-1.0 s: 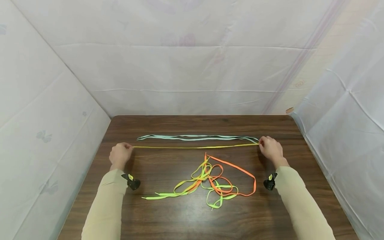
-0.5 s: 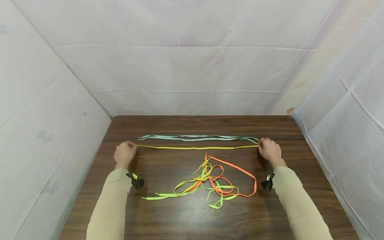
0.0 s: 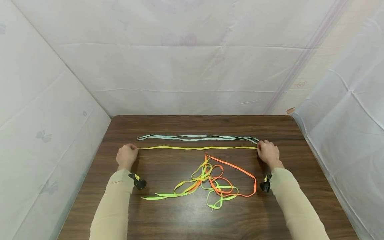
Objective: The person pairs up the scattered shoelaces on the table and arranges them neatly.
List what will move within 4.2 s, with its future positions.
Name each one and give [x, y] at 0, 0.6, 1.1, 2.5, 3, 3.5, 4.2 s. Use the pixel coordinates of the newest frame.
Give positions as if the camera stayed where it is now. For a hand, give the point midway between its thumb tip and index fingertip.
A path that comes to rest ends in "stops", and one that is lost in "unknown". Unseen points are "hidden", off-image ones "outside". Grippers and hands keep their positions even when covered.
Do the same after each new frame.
left hand: [130, 149] [130, 149] [136, 151] [171, 179] [176, 185] [174, 186] [167, 179]
right hand: [255, 149] [255, 149] [250, 150] [204, 176] [198, 181] [199, 178] [214, 163]

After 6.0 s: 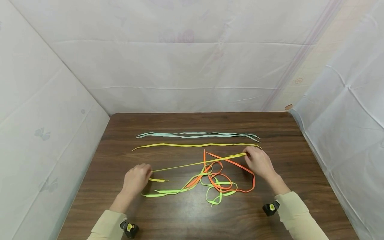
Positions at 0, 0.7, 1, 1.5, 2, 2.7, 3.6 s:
yellow shoelace: [200, 163] [199, 159] [199, 160] [198, 158] [198, 155] [198, 148] [198, 147]
left hand: [145, 174] [134, 165] [131, 162] [125, 160] [125, 157] [126, 149] [129, 146]
right hand: [240, 155] [255, 154] [258, 155] [262, 155] [263, 153] [261, 147] [257, 145]

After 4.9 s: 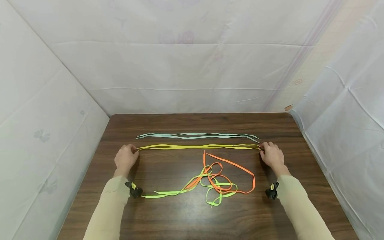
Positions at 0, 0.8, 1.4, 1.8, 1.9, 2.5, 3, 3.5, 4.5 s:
left hand: [130, 151] [158, 153] [186, 156] [197, 158] [200, 159] [209, 166] [206, 164] [197, 163] [167, 163]
right hand: [257, 149] [249, 152] [236, 156] [227, 159] [226, 160] [227, 163] [231, 162] [238, 161] [246, 164]

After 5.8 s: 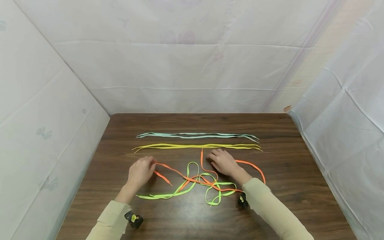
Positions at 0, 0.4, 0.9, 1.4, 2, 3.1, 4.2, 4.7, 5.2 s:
orange shoelace: [201, 183] [201, 184] [201, 185] [199, 185] [189, 170] [197, 156] stops
left hand: [150, 165] [148, 166] [147, 165] [145, 164] [139, 161] [134, 158] stops
right hand: [204, 161] [197, 164] [203, 166] [207, 162] [222, 155] [246, 153] [255, 155] stops

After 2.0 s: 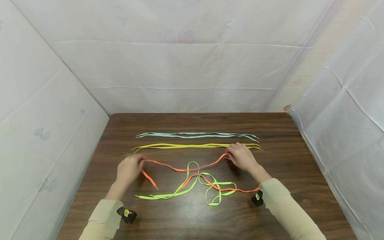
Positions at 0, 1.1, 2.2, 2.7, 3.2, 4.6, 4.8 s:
orange shoelace: [189, 170] [197, 156] stops
left hand: [139, 161] [134, 158] [134, 157] [133, 155] [133, 155] [177, 166] [184, 170]
right hand: [222, 154] [246, 152] [255, 154] [257, 154] [257, 154] [239, 161] [239, 161]

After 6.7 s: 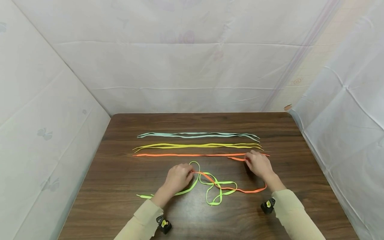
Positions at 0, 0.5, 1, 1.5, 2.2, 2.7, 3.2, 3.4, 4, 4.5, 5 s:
orange shoelace: [236, 189] [232, 187] [224, 184] [216, 168] [208, 163] [203, 161] [202, 161] [202, 160] [201, 159] stops
left hand: [188, 173] [179, 171] [168, 172] [156, 172] [143, 169] [135, 165] [132, 163] [131, 162] [131, 160] stops
right hand: [241, 161] [250, 157] [258, 157] [261, 158] [263, 158] [262, 158] [263, 159] [263, 159] [265, 161] [264, 157] [262, 156]

